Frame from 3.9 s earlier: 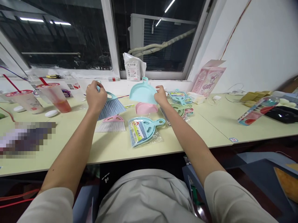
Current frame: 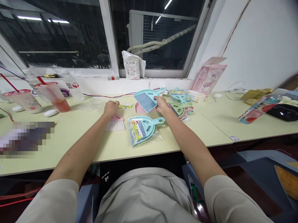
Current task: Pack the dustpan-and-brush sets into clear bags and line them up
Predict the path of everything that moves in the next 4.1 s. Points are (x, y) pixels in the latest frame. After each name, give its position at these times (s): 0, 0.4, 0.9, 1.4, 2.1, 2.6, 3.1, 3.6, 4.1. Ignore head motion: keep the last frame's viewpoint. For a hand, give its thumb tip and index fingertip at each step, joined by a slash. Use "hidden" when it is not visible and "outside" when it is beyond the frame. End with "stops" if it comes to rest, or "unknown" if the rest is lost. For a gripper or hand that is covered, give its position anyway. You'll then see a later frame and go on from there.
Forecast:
blue hand brush: (148, 98) (148, 101) (144, 103) (143, 103) (143, 102) (143, 102) (137, 110) (138, 113) (138, 110)
blue dustpan: (148, 100) (147, 102) (143, 105) (143, 105) (143, 103) (143, 103) (138, 112) stops
yellow label card: (124, 107) (131, 99) (139, 108) (140, 106) (143, 104) (144, 105) (140, 112) stops
clear plastic bag: (94, 104) (94, 104) (94, 104) (94, 104) (94, 103) (113, 103) (131, 101) (132, 102) (136, 100)
left hand: (118, 102)/(118, 104) (125, 94)/(122, 93) (131, 102)/(130, 103) (132, 100)/(134, 101) (104, 107)/(103, 108) (107, 102)/(110, 102) (123, 103)/(126, 101) (123, 103)/(125, 103) (129, 104)/(130, 104)
right hand: (153, 98)/(153, 96) (151, 101)/(151, 98) (146, 105)/(143, 101) (146, 104)/(142, 101) (149, 102)/(147, 99) (148, 102)/(147, 100) (143, 107)/(143, 104) (142, 110)/(142, 109) (143, 109)/(141, 108)

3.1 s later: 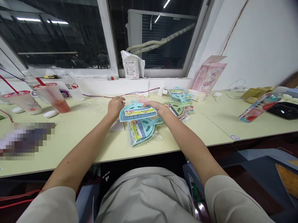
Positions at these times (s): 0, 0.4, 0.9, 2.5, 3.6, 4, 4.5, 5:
blue hand brush: (137, 110) (137, 113) (138, 110) (138, 105) (137, 102) stops
blue dustpan: (138, 111) (138, 114) (138, 112) (139, 107) (138, 103) stops
yellow label card: (139, 112) (140, 114) (139, 113) (139, 108) (139, 102) stops
clear plastic bag: (131, 101) (132, 102) (135, 100) (137, 96) stops
left hand: (123, 103)/(125, 101) (123, 104)/(124, 103) (129, 104)/(129, 104) (129, 104)/(129, 103) (128, 103)/(129, 101) (132, 103)/(133, 101) (130, 101)/(131, 99) (132, 99)/(134, 100)
right hand: (143, 106)/(143, 104) (142, 110)/(141, 109) (142, 109)/(141, 107) (147, 101)/(145, 101) (146, 104)/(142, 100) stops

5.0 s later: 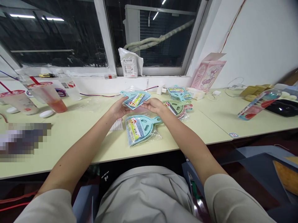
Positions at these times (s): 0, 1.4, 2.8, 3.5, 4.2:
left hand: (130, 98)/(132, 99) (145, 109)/(145, 101) (121, 94)/(119, 97) (127, 100)/(130, 99) (133, 101)/(133, 98)

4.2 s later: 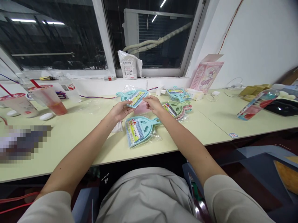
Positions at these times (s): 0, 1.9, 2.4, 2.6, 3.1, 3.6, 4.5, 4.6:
blue hand brush: (134, 97) (135, 104) (136, 103) (137, 102) (138, 101) (137, 104) stops
blue dustpan: (135, 98) (136, 104) (138, 103) (139, 102) (140, 101) (138, 104) stops
yellow label card: (137, 98) (142, 102) (143, 102) (143, 100) (142, 98) (142, 103) stops
clear plastic bag: (133, 95) (135, 103) (137, 103) (138, 102) (139, 101) (138, 104) stops
left hand: (132, 103)/(132, 100) (118, 105)/(118, 104) (121, 107)/(120, 104) stops
right hand: (142, 99)/(146, 99) (149, 99)/(149, 96) (148, 100)/(148, 97) (148, 97)/(148, 96) (149, 96)/(148, 96) (147, 96)/(147, 100) (149, 101)/(145, 99) (147, 103)/(144, 98)

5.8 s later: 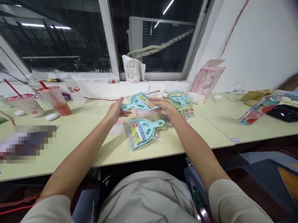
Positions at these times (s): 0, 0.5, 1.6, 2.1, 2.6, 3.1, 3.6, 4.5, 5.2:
blue hand brush: (140, 103) (145, 124) (146, 127) (143, 121) (144, 120) (145, 114) (146, 111) (147, 122) (144, 127)
blue dustpan: (142, 103) (146, 123) (146, 125) (143, 119) (144, 118) (144, 113) (146, 110) (146, 123) (143, 129)
yellow label card: (145, 102) (147, 117) (146, 120) (143, 114) (143, 113) (145, 109) (145, 105) (143, 120) (138, 126)
clear plastic bag: (141, 103) (147, 127) (146, 128) (143, 121) (144, 120) (145, 115) (146, 112) (146, 123) (143, 129)
left hand: (124, 99)/(125, 104) (135, 112)/(138, 108) (140, 116)/(138, 113) (133, 112)/(137, 111) (134, 112)/(138, 111) (132, 106)/(132, 101) (131, 103)/(134, 101) (140, 115)/(137, 116) (133, 121)/(128, 115)
right hand: (150, 102)/(148, 98) (151, 117)/(145, 112) (152, 116)/(149, 114) (151, 108)/(149, 106) (152, 107)/(148, 104) (154, 105)/(151, 102) (153, 101)/(151, 98) (136, 111)/(138, 110) (137, 112)/(136, 114)

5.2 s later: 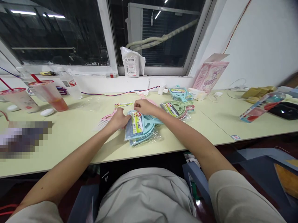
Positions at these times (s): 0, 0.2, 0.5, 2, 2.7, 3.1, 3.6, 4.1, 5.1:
yellow label card: (137, 122) (137, 123) (139, 124) (134, 116) (133, 120) stops
bagged blue dustpan set: (142, 137) (142, 137) (142, 137) (140, 130) stops
pink hand brush: (107, 121) (107, 121) (107, 121) (107, 121) (107, 121) (116, 122) (112, 122) (86, 90) (147, 81)
left hand: (132, 117)/(127, 111) (129, 117)/(126, 110) (130, 120)/(129, 113) (137, 114)/(135, 113) (122, 107)/(120, 107) (119, 110)/(113, 111) (119, 116)/(118, 114) (109, 97)/(109, 98) (119, 103)/(121, 103)
right hand: (136, 108)/(135, 110) (145, 105)/(145, 107) (152, 108)/(152, 110) (159, 97)/(155, 106) (159, 98)/(157, 103) (158, 100)/(157, 105) (158, 102)/(157, 105) (161, 97)/(161, 100) (153, 98)/(152, 96)

